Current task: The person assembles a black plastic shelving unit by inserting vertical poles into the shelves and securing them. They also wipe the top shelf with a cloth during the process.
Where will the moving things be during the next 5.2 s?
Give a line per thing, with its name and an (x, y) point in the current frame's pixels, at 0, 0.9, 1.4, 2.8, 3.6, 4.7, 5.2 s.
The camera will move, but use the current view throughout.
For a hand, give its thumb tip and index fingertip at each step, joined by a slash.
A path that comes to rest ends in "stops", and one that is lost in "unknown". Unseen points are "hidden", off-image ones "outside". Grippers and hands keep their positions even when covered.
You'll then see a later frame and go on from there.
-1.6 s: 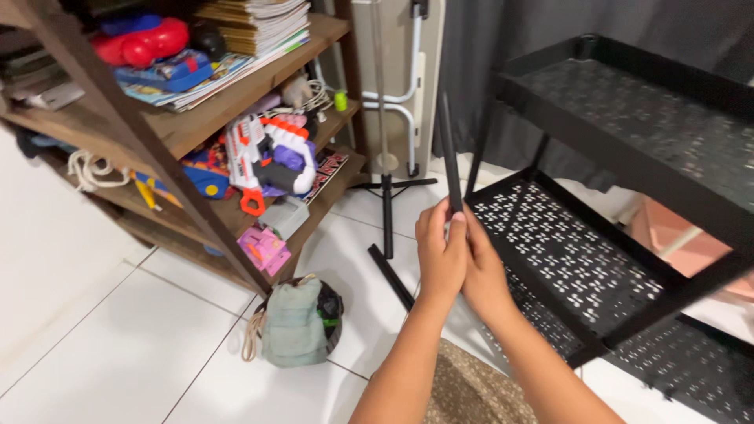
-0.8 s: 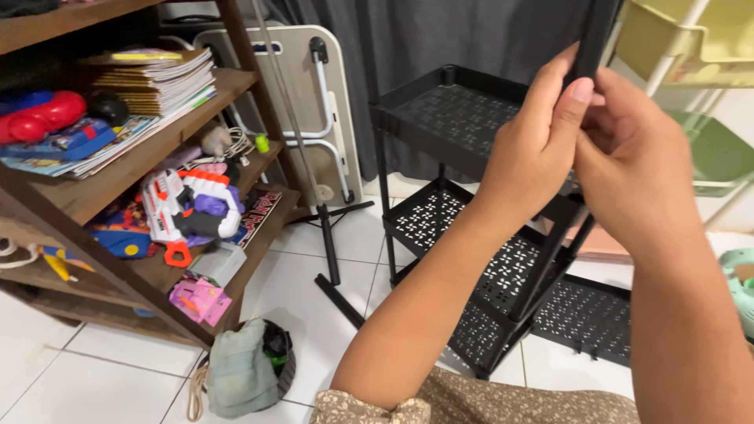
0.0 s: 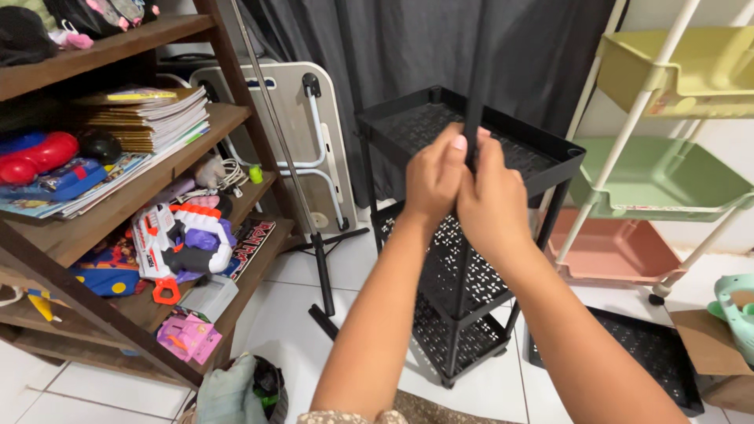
black tiered plastic cart: (462, 236) (438, 227) (436, 227) (437, 230) (447, 228) stops
black pole: (477, 82) (415, 95) (407, 100) (399, 112) (395, 104) (387, 81) (385, 79)
left hand: (458, 137)/(478, 130) (376, 118)/(408, 142) (371, 120)/(405, 147) (374, 126)/(406, 149) (376, 70)/(416, 70) (399, 58)/(406, 90) (396, 58)/(399, 93)
right hand: (462, 164)/(476, 131) (403, 158)/(400, 148) (400, 164)/(394, 154) (397, 187)/(393, 171) (393, 184)/(408, 173) (395, 185)/(395, 169) (395, 186)/(401, 171)

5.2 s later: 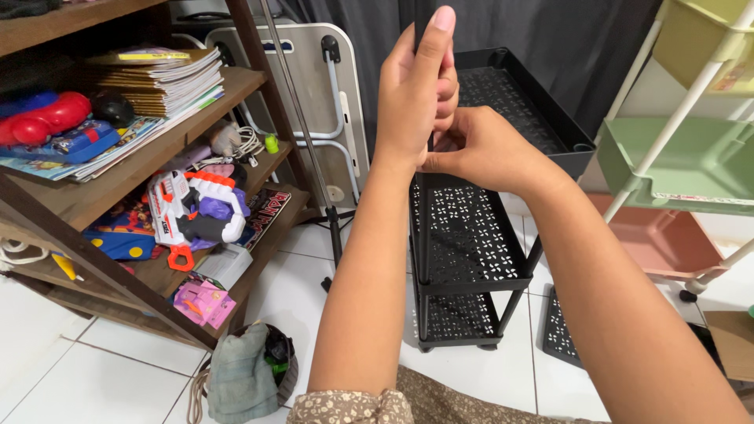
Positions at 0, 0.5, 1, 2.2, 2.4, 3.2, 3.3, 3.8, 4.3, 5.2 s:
black tiered plastic cart: (474, 217) (476, 216) (474, 217) (471, 217) (470, 216) (470, 216) (471, 217) (466, 213) (458, 201) (467, 210)
black pole: (423, 41) (418, 50) (414, 41) (416, 51) (420, 52) (411, 46) (412, 46) (404, 44) (388, 28) (415, 90)
left hand: (440, 14)/(438, 59) (436, 33)/(432, 34) (427, 28)/(446, 42) (420, 34)/(441, 38) (418, 32)/(441, 34) (429, 41)/(420, 28) (426, 34)/(424, 27) (414, 28)/(418, 24) (395, 19)/(396, 15) (344, 267)/(340, 251)
right hand: (423, 165)/(431, 149) (426, 163)/(426, 143) (424, 163)/(425, 141) (418, 176)/(439, 159) (416, 175)/(434, 158) (426, 157)/(420, 145) (426, 158)/(420, 144) (420, 149)/(415, 134) (407, 132)/(411, 118) (360, 289)/(358, 250)

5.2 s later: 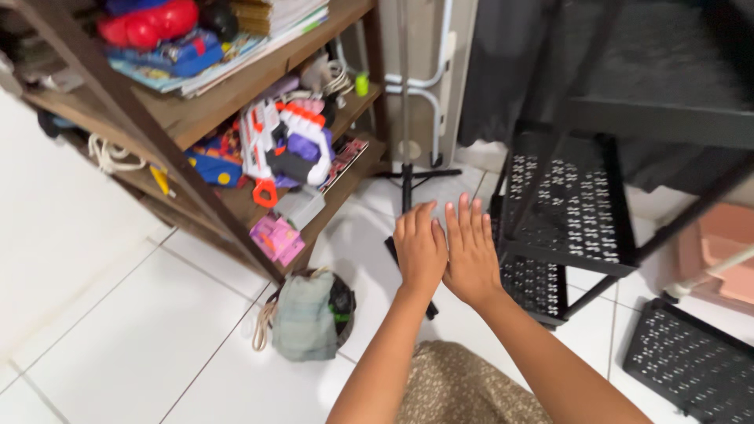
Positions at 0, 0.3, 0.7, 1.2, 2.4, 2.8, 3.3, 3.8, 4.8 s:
black tiered plastic cart: (577, 188) (577, 188) (577, 188) (577, 188) (577, 188) (577, 188) (577, 188) (608, 180) (605, 178)
black pole: (408, 278) (408, 278) (408, 268) (400, 269) (580, 181) outside outside outside outside
left hand: (435, 221)/(435, 203) (417, 263)/(415, 249) (422, 298)/(422, 286) (416, 300)/(416, 291) (566, 260)/(555, 227) (733, 225)/(740, 176) outside outside outside
right hand: (443, 248)/(453, 205) (433, 279)/(434, 240) (431, 298)/(433, 259) (436, 306)/(437, 267) (529, 272)/(540, 246) (649, 239)/(663, 207) outside outside outside

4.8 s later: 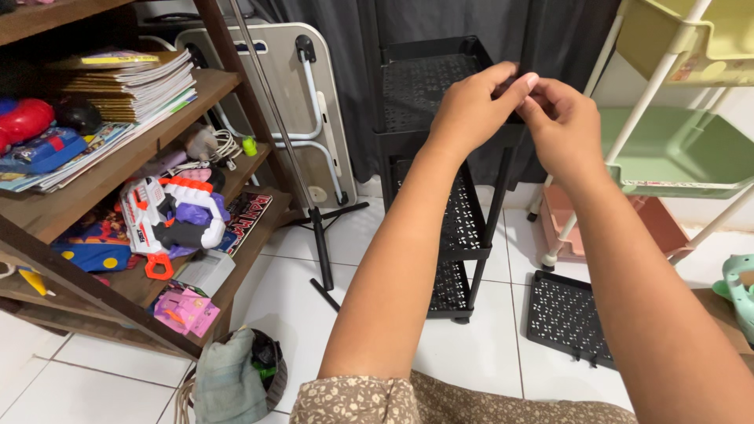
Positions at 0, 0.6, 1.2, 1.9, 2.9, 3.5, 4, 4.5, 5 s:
black tiered plastic cart: (450, 191) (447, 192) (447, 193) (458, 198) (458, 194) (467, 193) (465, 195) (457, 197) (454, 203)
black pole: (530, 45) (541, 46) (540, 49) (519, 52) (515, 31) (513, 27) (485, 31) (421, 31) (368, 35)
left hand: (531, 80)/(519, 72) (538, 89)/(520, 91) (541, 97)/(524, 94) (527, 100)/(515, 96) (541, 11)/(532, 15) (548, 10)/(552, 31) (517, 6)/(522, 32) (439, 9)/(429, 12) (380, 12)/(369, 11)
right hand: (522, 99)/(521, 88) (525, 108)/(526, 99) (524, 113)/(526, 106) (501, 135)/(515, 124) (486, 152)/(508, 126) (482, 155)/(509, 118) (474, 159)/(496, 125) (429, 156)/(457, 127) (406, 147)/(420, 110)

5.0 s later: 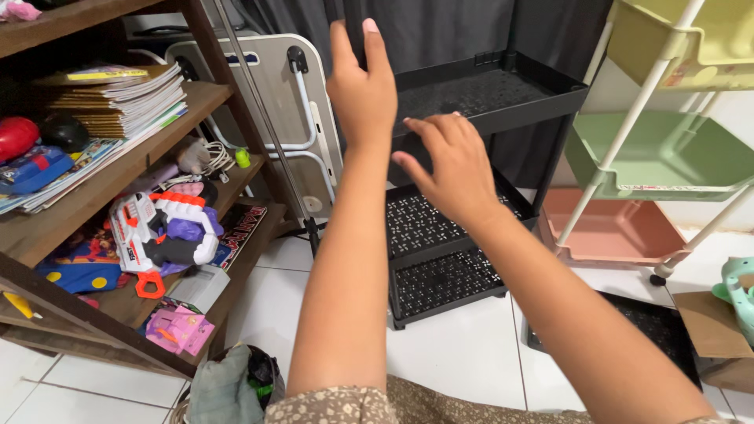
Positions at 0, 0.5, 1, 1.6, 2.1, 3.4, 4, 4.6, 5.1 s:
black tiered plastic cart: (448, 210) (444, 200) (436, 204) (429, 204) (434, 209) (434, 209) (434, 209) (434, 209) (438, 215)
black pole: (357, 47) (327, 42) (293, 36) (292, 45) (289, 81) stops
black pole: (334, 311) (334, 311) (334, 311) (334, 311) (334, 311) (328, 287) (404, 261) (589, 140) (612, 72)
left hand: (368, 24)/(358, 24) (344, 26)/(336, 19) (305, 29)/(294, 22) (307, 45)/(291, 46) (326, 201)/(309, 181) (376, 320)/(363, 314) (428, 302)/(420, 290) (468, 166)/(461, 132) (459, 148)/(493, 137)
right hand: (399, 157)/(411, 120) (489, 121)/(515, 109) (452, 136)/(485, 116) (445, 137)/(474, 110) (371, 243)/(371, 200) (376, 337)/(374, 310) (416, 315)/(423, 292) (511, 212)/(520, 184) (557, 102)/(570, 72)

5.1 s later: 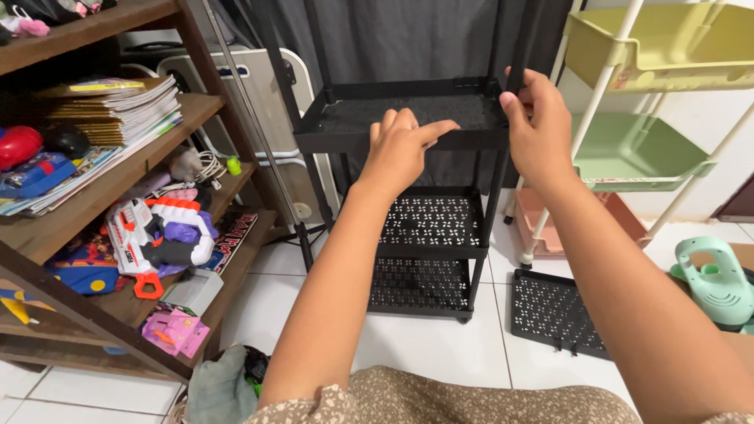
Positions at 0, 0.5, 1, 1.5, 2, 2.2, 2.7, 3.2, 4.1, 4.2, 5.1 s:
black tiered plastic cart: (415, 210) (405, 211) (405, 210) (405, 211) (393, 214) (390, 210) (387, 218) (386, 214) stops
black pole: (520, 59) (515, 56) (512, 56) (515, 64) (485, 68) (467, 71) (468, 68) (497, 38) (501, 35) (505, 33) (485, 24)
left hand: (426, 141)/(454, 130) (473, 118)/(478, 110) (497, 124)/(489, 129) (495, 125)/(487, 129) (466, 132)/(461, 137) (442, 130)/(440, 139) (454, 83)/(440, 59) (462, 59)/(464, 47) (473, 42)/(473, 61) (465, 37)/(477, 59) (478, 4)/(463, 61)
right hand: (505, 97)/(514, 72) (499, 103)/(502, 87) (501, 112)/(506, 94) (499, 114)/(504, 97) (470, 121)/(482, 102) (451, 127)/(465, 111) (443, 139)/(452, 117) (444, 147)/(448, 122) (444, 145)/(449, 122) (444, 142)/(452, 117) (445, 138)/(447, 129)

